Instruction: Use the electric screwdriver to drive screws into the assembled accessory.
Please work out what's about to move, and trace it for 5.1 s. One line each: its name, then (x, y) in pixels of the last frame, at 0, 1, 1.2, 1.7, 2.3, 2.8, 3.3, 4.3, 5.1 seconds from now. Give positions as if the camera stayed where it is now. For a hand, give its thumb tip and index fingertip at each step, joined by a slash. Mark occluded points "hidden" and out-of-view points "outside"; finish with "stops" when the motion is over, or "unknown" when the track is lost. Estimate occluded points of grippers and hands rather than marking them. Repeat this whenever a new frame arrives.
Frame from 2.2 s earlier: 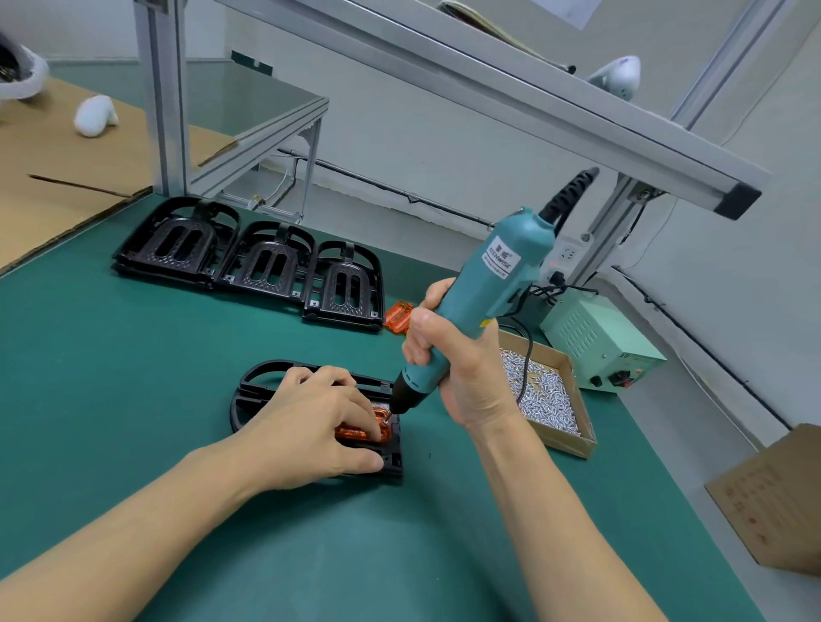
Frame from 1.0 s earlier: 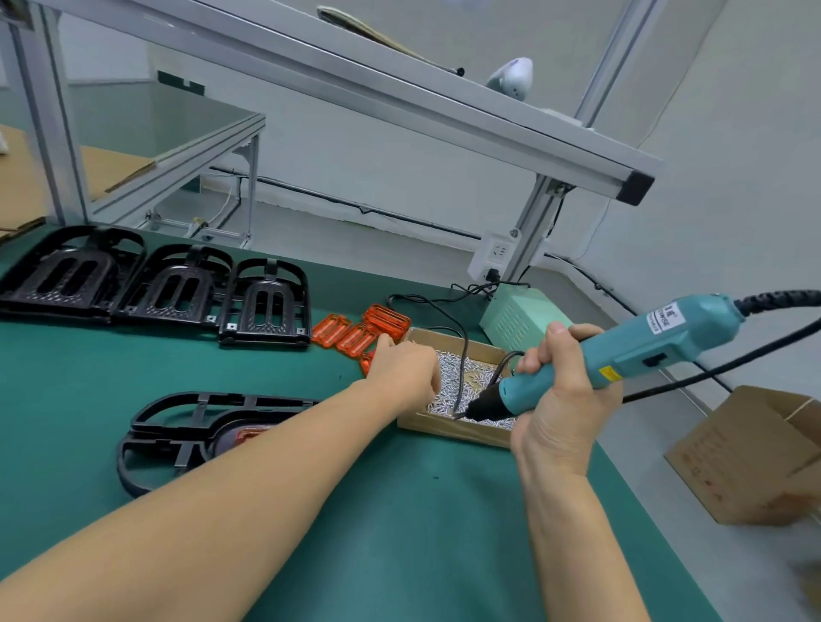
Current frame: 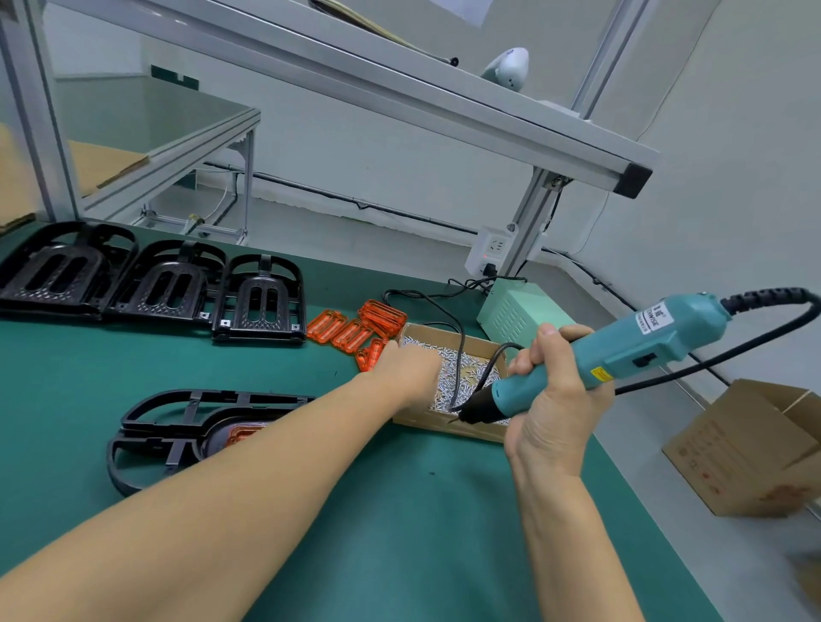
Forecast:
teal electric screwdriver: (595, 359) (492, 339) (484, 334) (475, 331) (469, 329) (466, 328) (465, 331) (460, 333) (364, 324)
black base with orange insert: (210, 433) (210, 433) (210, 433) (210, 433) (210, 433) (210, 433) (210, 433) (210, 433) (219, 455)
small silver screw: hidden (303, 396) (294, 392) (286, 387) (285, 388) (282, 388) (282, 389) (275, 387) (219, 437)
left hand: (424, 378)/(426, 391) (291, 402)/(301, 393) (289, 402)/(298, 393) (279, 398)/(293, 387) (279, 402)/(291, 388) (275, 401)/(287, 388) (273, 403)/(286, 390) (273, 397)/(276, 385) (248, 501)/(246, 383)
right hand: (540, 326)/(557, 340) (459, 293)/(474, 311) (450, 285)/(465, 304) (437, 281)/(455, 298) (430, 283)/(449, 294) (427, 285)/(447, 294) (426, 289)/(445, 297) (419, 293)/(435, 302) (314, 309)/(333, 313)

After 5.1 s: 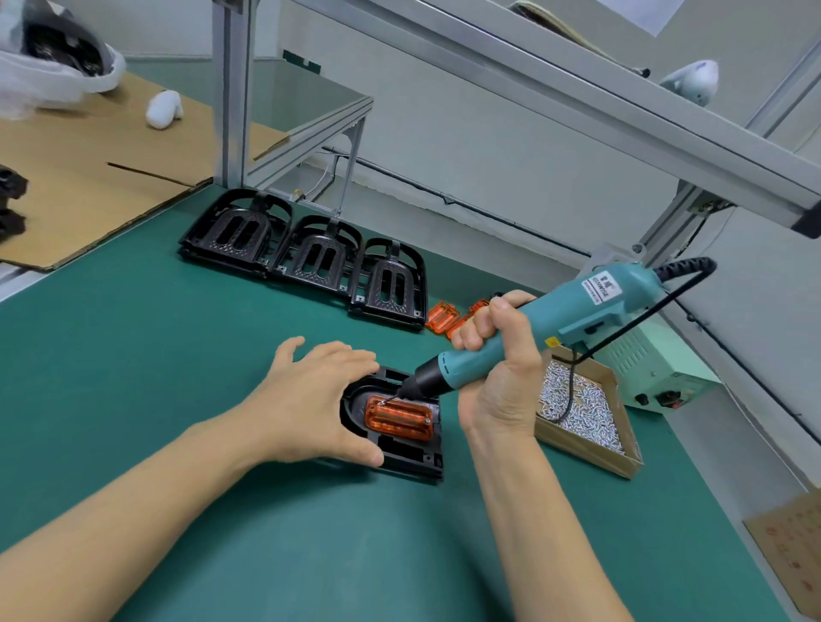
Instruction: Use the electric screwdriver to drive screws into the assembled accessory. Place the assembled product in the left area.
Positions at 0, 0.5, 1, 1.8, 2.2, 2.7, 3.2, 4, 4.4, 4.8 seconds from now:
teal electric screwdriver: (532, 327) (490, 301) (455, 277) (442, 270) (442, 275) (440, 282) (523, 298) (551, 459) (531, 456) (512, 446)
right hand: (483, 304)/(503, 311) (446, 290)/(466, 294) (415, 281)/(432, 283) (389, 286)/(413, 272) (393, 286)/(414, 277) (387, 297)/(407, 309) (466, 273)/(487, 275) (503, 454)/(535, 437) (494, 445)/(515, 414) (450, 439)/(485, 361)

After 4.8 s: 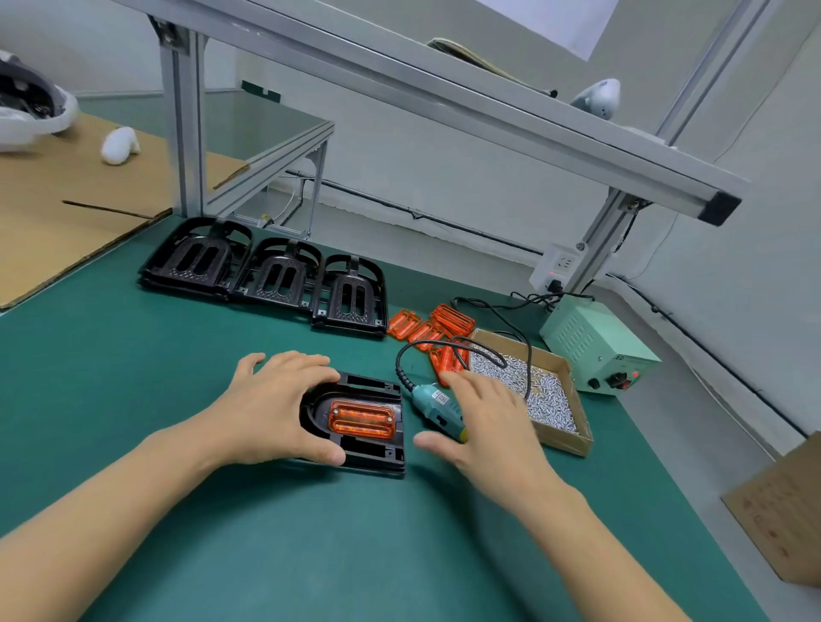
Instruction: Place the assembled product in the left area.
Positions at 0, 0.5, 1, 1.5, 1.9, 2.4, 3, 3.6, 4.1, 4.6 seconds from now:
black base with orange insert: (331, 415) (324, 412) (282, 330) (102, 303) outside outside outside outside outside outside
left hand: (343, 460)/(346, 370) (317, 454)/(319, 347) (286, 337)/(254, 291) (65, 297)/(30, 253) outside outside outside outside outside outside
right hand: (409, 433)/(439, 359) (339, 471)/(338, 339) (253, 394)/(332, 276) (191, 313)/(188, 270) outside outside outside outside outside outside

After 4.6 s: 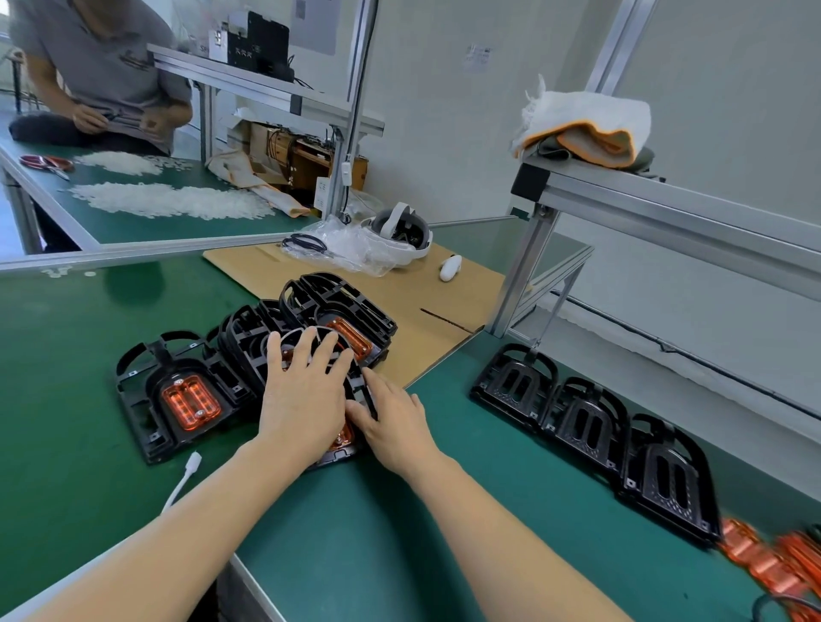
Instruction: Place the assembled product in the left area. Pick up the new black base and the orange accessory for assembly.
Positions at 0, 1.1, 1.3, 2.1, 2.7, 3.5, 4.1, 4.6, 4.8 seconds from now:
black base with orange insert: (327, 395) (214, 350) (228, 351) (248, 401) (257, 391) stops
black base with orange insert: (343, 323) (343, 323) (343, 323) (394, 385) (403, 383) (337, 303) (332, 296) (337, 301) (337, 301)
left hand: (342, 378)/(351, 333) (207, 360)/(217, 305) (216, 362)/(228, 312) (234, 365)/(261, 322) (385, 400)/(402, 369) (328, 319)/(351, 313) (373, 325)/(391, 307) (533, 423)/(552, 386) (558, 446)/(574, 423)
right hand: (345, 397)/(362, 366) (276, 380)/(261, 332) (289, 380)/(279, 335) (406, 425)/(418, 373) (417, 428)/(423, 400) (432, 413)/(437, 378) (460, 414)/(463, 380) (560, 437)/(570, 396) (582, 457)/(587, 418)

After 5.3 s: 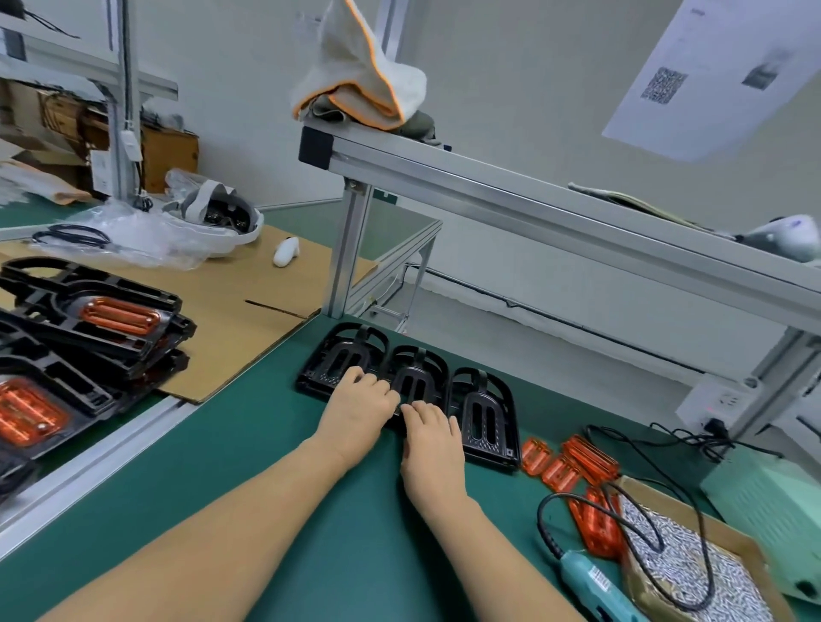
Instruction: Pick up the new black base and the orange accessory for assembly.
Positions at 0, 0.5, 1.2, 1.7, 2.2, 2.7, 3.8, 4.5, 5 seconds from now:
black slotted base: (413, 383) (425, 405) (473, 554) (483, 608) (481, 609) (485, 614) outside outside (475, 616)
orange plastic accessory: (561, 475) (561, 475) (561, 475) (561, 475) (561, 473) (561, 472) (530, 564) (510, 613) (504, 617)
left hand: (360, 435)/(374, 427) (377, 434)/(385, 440) (495, 599)/(494, 497) outside outside outside (500, 524)/(513, 511) (466, 551)/(494, 556) (481, 587)/(494, 574)
right hand: (417, 434)/(403, 393) (469, 422)/(468, 413) (508, 595)/(470, 529) (558, 522)/(548, 515) (550, 473)/(551, 466) (561, 463)/(554, 457) (579, 618)/(563, 581) outside/(520, 611) outside/(509, 601)

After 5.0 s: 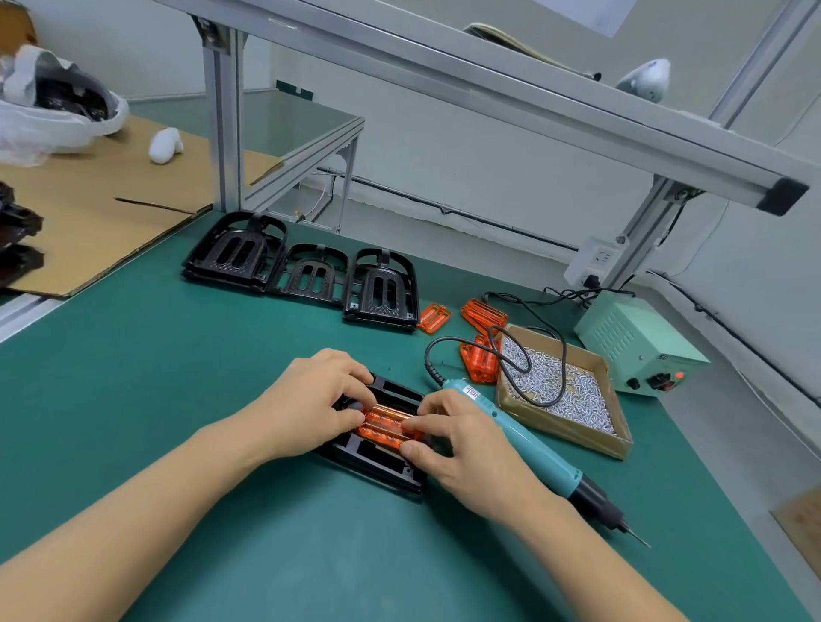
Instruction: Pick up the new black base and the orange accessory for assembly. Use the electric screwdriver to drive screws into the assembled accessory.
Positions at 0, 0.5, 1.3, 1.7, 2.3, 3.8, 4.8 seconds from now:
teal electric screwdriver: (532, 451) (532, 451) (532, 451) (532, 451) (529, 434) (772, 362) (725, 350)
black slotted base: (366, 431) (366, 431) (367, 427) (371, 419) (361, 421) (433, 415) (433, 415)
orange plastic accessory: (389, 427) (387, 431) (389, 428) (392, 420) (382, 425) hidden (441, 421)
left hand: (369, 409)/(382, 400) (368, 406)/(375, 386) (374, 407)/(381, 385) (372, 401)/(386, 385) (366, 395)/(374, 371) (528, 387)/(530, 387) (491, 376)/(497, 364)
right hand: (397, 439)/(395, 417) (399, 444)/(398, 401) (401, 442)/(403, 407) (413, 429)/(413, 401) (503, 459)/(500, 425) (709, 328)/(736, 334) (691, 312)/(715, 323)

